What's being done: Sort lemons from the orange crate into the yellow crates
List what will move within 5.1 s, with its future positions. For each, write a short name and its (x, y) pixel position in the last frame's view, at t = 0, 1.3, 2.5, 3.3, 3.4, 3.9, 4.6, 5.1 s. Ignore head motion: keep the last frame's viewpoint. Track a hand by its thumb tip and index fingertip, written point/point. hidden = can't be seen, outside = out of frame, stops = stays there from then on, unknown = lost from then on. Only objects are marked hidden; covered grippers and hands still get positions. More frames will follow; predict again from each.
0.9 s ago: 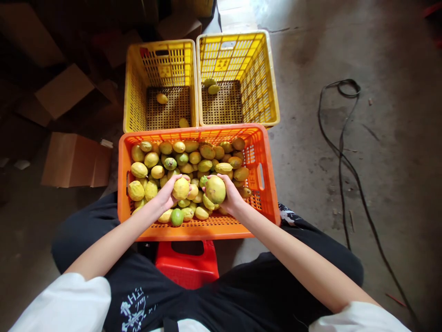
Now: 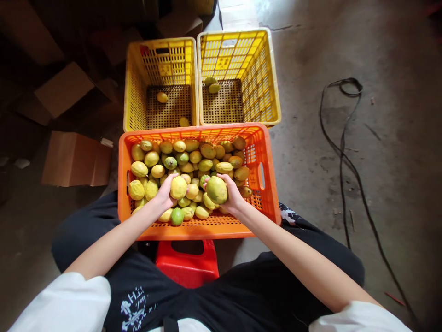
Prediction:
left hand: (177, 174)/(182, 175) (187, 180)/(189, 182) (184, 176)/(186, 178) (183, 179)/(189, 178) (182, 178)/(188, 178) (192, 182)/(185, 180) (185, 175)/(188, 177) (181, 175)/(188, 176)
right hand: (214, 173)/(208, 175) (204, 176)/(204, 181) (206, 173)/(206, 178) (211, 169)/(211, 176) (213, 168)/(211, 174) (214, 169)/(210, 172) (215, 167)/(211, 175) (210, 167)/(212, 175)

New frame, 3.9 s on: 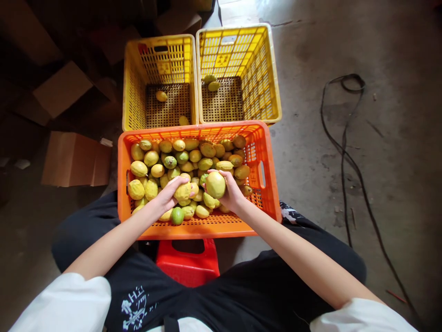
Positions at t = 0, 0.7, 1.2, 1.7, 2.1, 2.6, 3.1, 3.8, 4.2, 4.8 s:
left hand: (192, 181)/(184, 179) (185, 175)/(188, 176) (181, 175)/(188, 175) (192, 180)/(186, 180) (190, 180)/(184, 181) (180, 177)/(189, 173) (190, 176)/(185, 177) (185, 175)/(187, 177) (181, 178)/(183, 174) (182, 174)/(184, 176)

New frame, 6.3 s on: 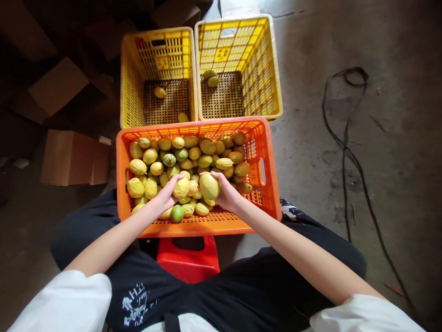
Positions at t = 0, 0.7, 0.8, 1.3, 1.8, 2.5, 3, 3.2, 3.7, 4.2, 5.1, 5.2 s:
left hand: (184, 176)/(183, 177) (183, 176)/(187, 175) (183, 176)/(188, 175) (183, 173)/(188, 172) (191, 172)/(185, 171) (177, 168)/(183, 171) (186, 169)/(184, 173) (183, 170)/(183, 172) (180, 172)/(190, 169) (190, 172)/(186, 175) (179, 172)/(188, 174) (179, 171)/(187, 174)
right hand: (207, 170)/(200, 174) (203, 170)/(207, 175) (203, 171)/(205, 175) (210, 167)/(201, 171) (209, 165)/(211, 170) (211, 165)/(208, 171) (210, 165)/(203, 170) (210, 162)/(200, 167) (207, 168)/(204, 170) (210, 169)/(207, 174) stops

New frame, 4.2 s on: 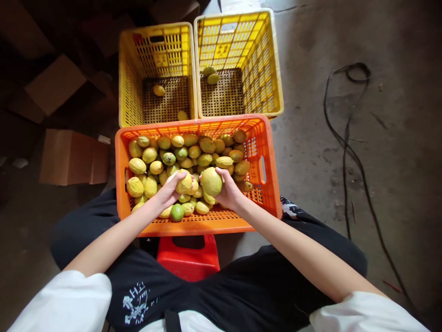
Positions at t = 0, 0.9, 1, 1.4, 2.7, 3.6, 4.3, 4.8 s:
left hand: (190, 171)/(186, 174) (179, 170)/(188, 172) (179, 169)/(187, 173) (187, 171)/(182, 172) (185, 172)/(180, 172) (186, 167)/(185, 172) (178, 170)/(189, 169) (185, 166)/(186, 173)

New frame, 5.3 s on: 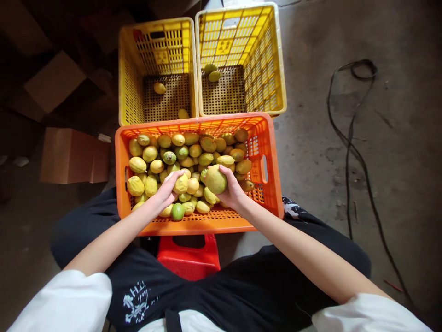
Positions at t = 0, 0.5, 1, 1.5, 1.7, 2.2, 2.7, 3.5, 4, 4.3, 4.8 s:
right hand: (213, 162)/(212, 167) (216, 161)/(211, 168) (215, 160)/(207, 167) (209, 162)/(207, 172) (212, 163)/(208, 172) (214, 167)/(207, 168) (211, 162)/(209, 170) (209, 164)/(206, 168) (204, 170)/(209, 172) stops

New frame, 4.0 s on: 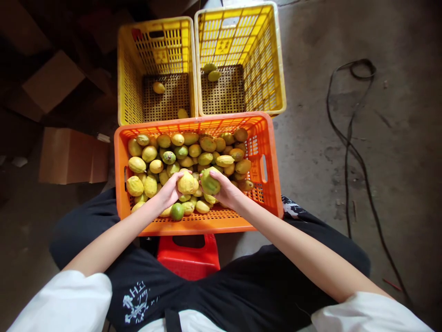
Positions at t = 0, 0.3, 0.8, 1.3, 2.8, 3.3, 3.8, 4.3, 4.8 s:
right hand: (204, 169)/(208, 172) (206, 170)/(210, 173) (207, 169)/(209, 168) (211, 165)/(208, 169) (210, 163)/(209, 170) (217, 162)/(212, 166) stops

